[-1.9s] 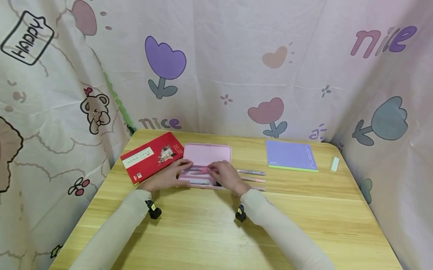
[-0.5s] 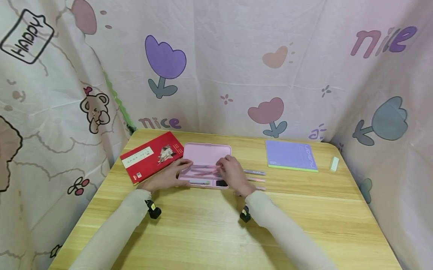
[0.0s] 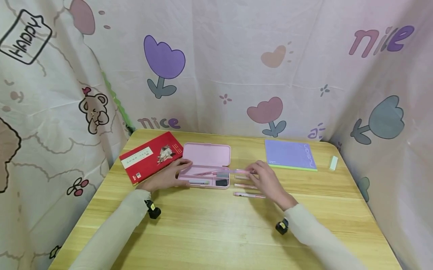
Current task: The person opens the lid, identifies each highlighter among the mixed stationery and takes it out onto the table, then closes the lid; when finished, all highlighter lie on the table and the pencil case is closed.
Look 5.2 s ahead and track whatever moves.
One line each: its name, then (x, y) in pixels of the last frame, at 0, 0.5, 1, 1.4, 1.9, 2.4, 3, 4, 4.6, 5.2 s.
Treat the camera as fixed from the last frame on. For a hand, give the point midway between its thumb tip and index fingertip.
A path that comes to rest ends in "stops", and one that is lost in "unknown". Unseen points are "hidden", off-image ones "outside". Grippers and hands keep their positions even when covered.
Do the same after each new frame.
purple-pink highlighter: (237, 172) (254, 195) (249, 205) stops
right hand: (242, 175) (264, 198) (260, 210) (258, 210) (259, 209) (259, 209) (259, 205) (205, 179) (199, 183) (199, 184)

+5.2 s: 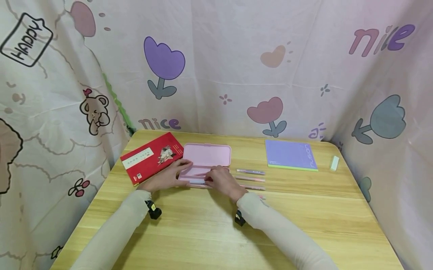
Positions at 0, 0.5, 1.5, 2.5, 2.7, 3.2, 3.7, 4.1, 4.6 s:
pale blue-grey highlighter: (200, 181) (200, 180) (233, 174) (252, 217) (251, 217) stops
right hand: (200, 184) (200, 180) (237, 177) (260, 222) (259, 222) (257, 220) (257, 220) (258, 219) (256, 192)

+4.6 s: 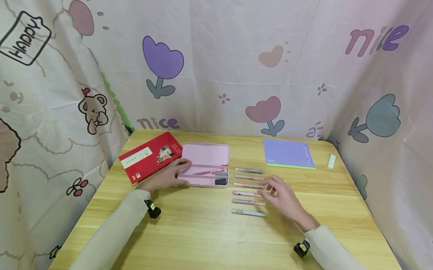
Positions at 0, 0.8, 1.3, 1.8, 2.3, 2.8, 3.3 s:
left hand: (185, 175) (185, 174) (185, 175) (182, 170) (174, 162) (181, 174) (182, 176)
right hand: (255, 191) (226, 157) (219, 157) (222, 153) (218, 164) (211, 176) (212, 179)

